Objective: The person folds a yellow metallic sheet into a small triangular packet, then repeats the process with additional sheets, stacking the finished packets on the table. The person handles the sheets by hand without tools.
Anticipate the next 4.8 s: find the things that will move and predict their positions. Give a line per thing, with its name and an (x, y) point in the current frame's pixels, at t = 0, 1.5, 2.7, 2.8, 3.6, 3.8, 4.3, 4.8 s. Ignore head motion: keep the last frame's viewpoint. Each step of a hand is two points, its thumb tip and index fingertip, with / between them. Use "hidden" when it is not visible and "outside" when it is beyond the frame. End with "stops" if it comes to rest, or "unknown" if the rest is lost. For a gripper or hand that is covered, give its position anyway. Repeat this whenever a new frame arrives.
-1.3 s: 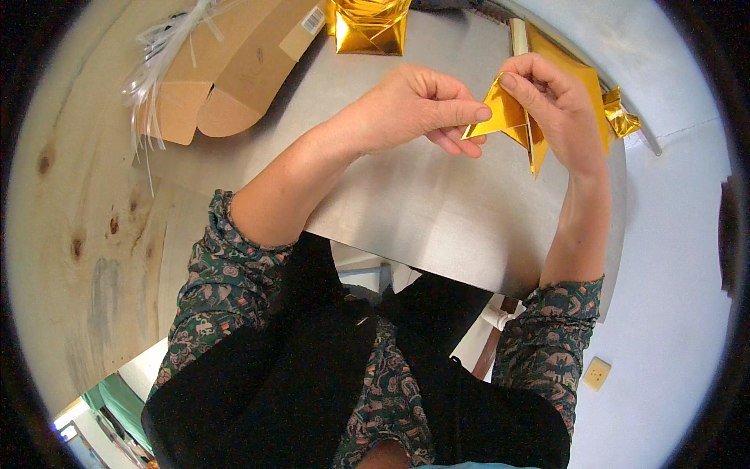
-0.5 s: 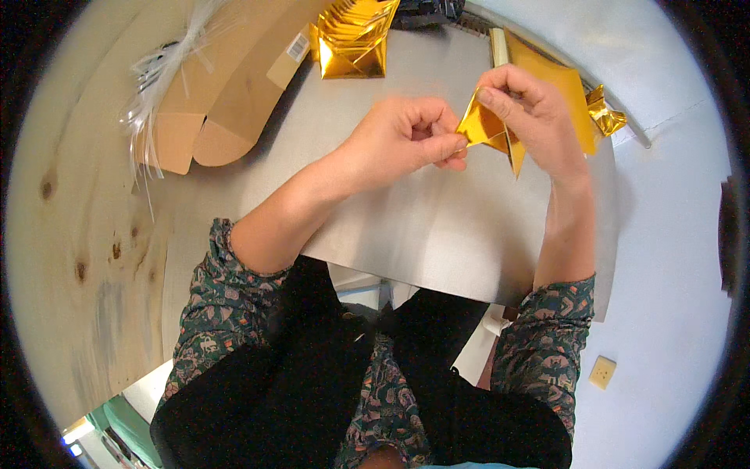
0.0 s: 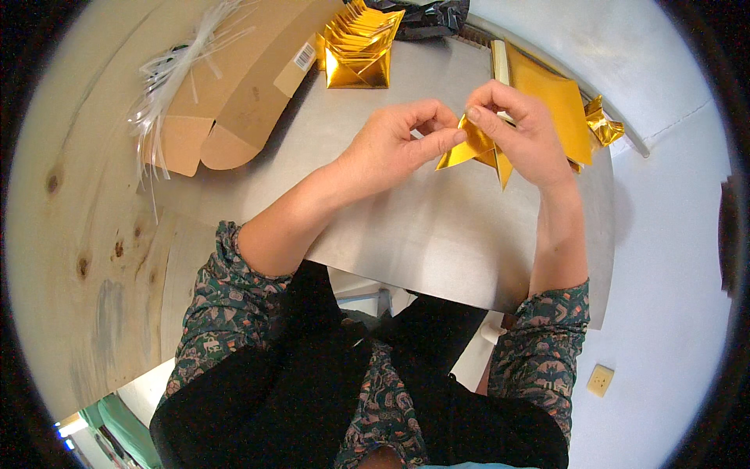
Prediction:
folded gold foil packet: (478, 145) (448, 65) (448, 117) (448, 117) (446, 136) (455, 103) (444, 80) (433, 79)
left hand: (458, 139)/(453, 143) (401, 64)/(409, 73) (439, 97)/(444, 94) (439, 95)/(444, 92) (436, 96)/(436, 103) (421, 78)/(424, 80) (407, 68)/(416, 65) (422, 81)/(421, 70)
right hand: (471, 112)/(475, 116) (510, 92)/(488, 61) (475, 103)/(472, 91) (475, 102)/(472, 91) (468, 106)/(464, 97) (496, 81)/(490, 61) (460, 102)/(455, 94) (459, 101)/(456, 99)

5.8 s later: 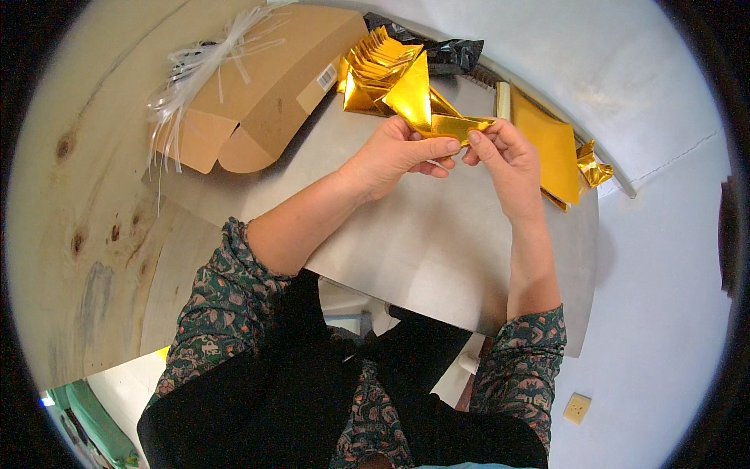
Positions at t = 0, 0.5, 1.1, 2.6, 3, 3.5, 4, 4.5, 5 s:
folded gold foil packet: (431, 115) (435, 118) (437, 120) (382, 108) (383, 109) (389, 112) (389, 117) (394, 116) (392, 111)
left hand: (454, 140)/(457, 133) (456, 147)/(462, 146) (457, 156)/(463, 153) (355, 105)/(352, 102) (358, 106)/(353, 105) (365, 108)/(359, 111) (360, 111)/(359, 109) (365, 114)/(363, 117) (361, 102)/(364, 108)
right hand: (473, 135)/(467, 127) (473, 136)/(469, 134) (471, 139)/(468, 140) (409, 107)/(414, 97) (410, 108)/(415, 98) (414, 105)/(416, 98) (412, 113)/(412, 105) (420, 111)/(420, 113) (422, 104)/(422, 108)

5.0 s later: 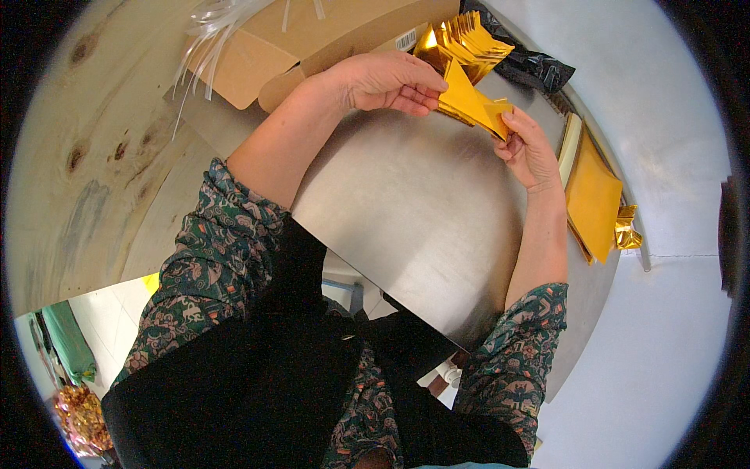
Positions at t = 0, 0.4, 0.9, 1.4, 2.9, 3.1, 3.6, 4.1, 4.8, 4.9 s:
folded gold foil packet: (472, 104) (473, 103) (472, 99) (470, 96) (477, 82) (472, 75) (473, 72) (474, 72) (462, 105) (460, 101)
left hand: (444, 83)/(443, 89) (446, 80)/(444, 86) (445, 74)/(444, 81) (441, 69)/(439, 81) (456, 59)/(458, 72) (475, 75)/(478, 79) (473, 75)/(476, 79) (470, 72)/(475, 76) (440, 82)/(415, 69) (438, 91)/(421, 75)
right hand: (505, 110)/(501, 113) (507, 109)/(502, 112) (512, 109)/(505, 114) (510, 105)/(499, 110) (506, 97)/(501, 105) (505, 92)/(495, 96) (496, 99)/(489, 96) (490, 100)/(484, 102) (483, 113)/(481, 114) (477, 114)/(479, 113)

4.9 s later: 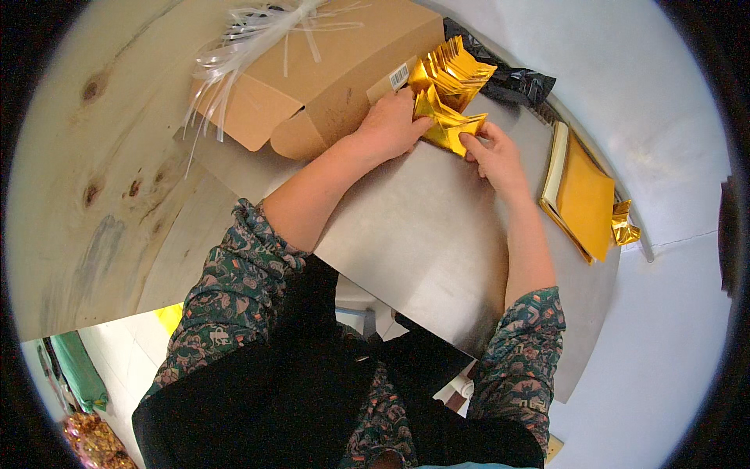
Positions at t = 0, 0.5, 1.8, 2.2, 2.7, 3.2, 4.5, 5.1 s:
gold foil sheet with cream back: (586, 193) (586, 193) (586, 193) (586, 193) (586, 193) (586, 193) (587, 193) (542, 236)
left hand: (425, 119)/(409, 105) (419, 105)/(405, 73) (433, 100)/(441, 71) (433, 101)/(445, 76) (436, 102)/(454, 89) (429, 103)/(450, 86) (455, 163)/(476, 160) (456, 124)/(470, 105)
right hand: (463, 136)/(466, 135) (456, 119)/(459, 111) (449, 147)/(462, 130) (516, 222)/(529, 193) (530, 231)/(538, 210) (529, 229)/(535, 211) (561, 212)/(563, 207) (585, 265)/(582, 253)

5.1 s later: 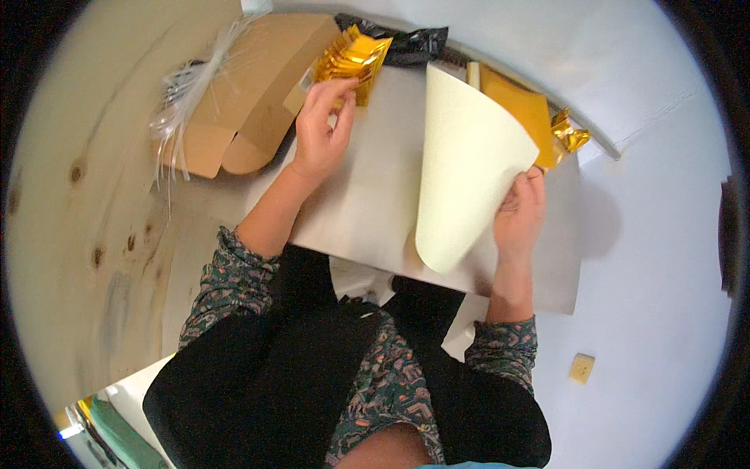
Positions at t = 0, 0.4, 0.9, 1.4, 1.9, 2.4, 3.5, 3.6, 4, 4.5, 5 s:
gold foil sheet with cream back: (469, 164) (440, 217) (425, 223) (434, 201) (424, 192) (425, 193) (416, 194) (417, 195) (415, 194) stops
left hand: (351, 102)/(355, 84) (380, 246)/(400, 206) (358, 265)/(392, 239) (393, 179)/(387, 176) (380, 168)/(375, 147) (377, 178)/(383, 166) (373, 182)/(378, 163) (373, 183)/(379, 163) stops
right hand: (518, 176)/(511, 166) (508, 212)/(506, 207) (437, 303)/(438, 259) (491, 223)/(493, 221) (484, 208)/(486, 199) stops

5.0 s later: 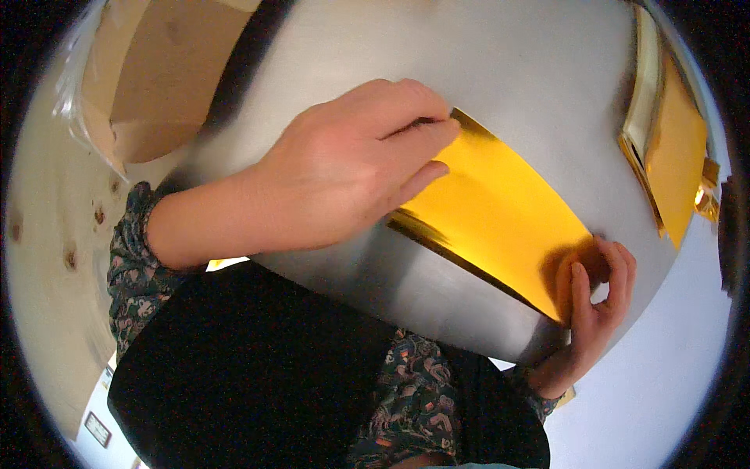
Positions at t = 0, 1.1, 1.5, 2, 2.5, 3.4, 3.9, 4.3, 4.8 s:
gold foil sheet with cream back: (496, 211) (525, 239) (533, 243) (534, 247) (535, 248) (536, 248) (534, 245) (535, 239) (527, 233)
left hand: (425, 170)/(452, 129) (486, 198)/(525, 182) (483, 226)/(522, 189) (481, 229)/(531, 189) (477, 226)/(526, 188) (482, 226)/(530, 191) (508, 245)/(552, 222) (503, 227)/(538, 203) (495, 213)/(530, 186)
right hand: (579, 269)/(597, 246) (573, 265)/(593, 245) (571, 270)/(606, 243) (579, 274)/(616, 253) (596, 273)/(617, 268) (595, 272)/(615, 261) (600, 276)/(609, 266) (609, 282)/(611, 254) (465, 281)/(517, 235)

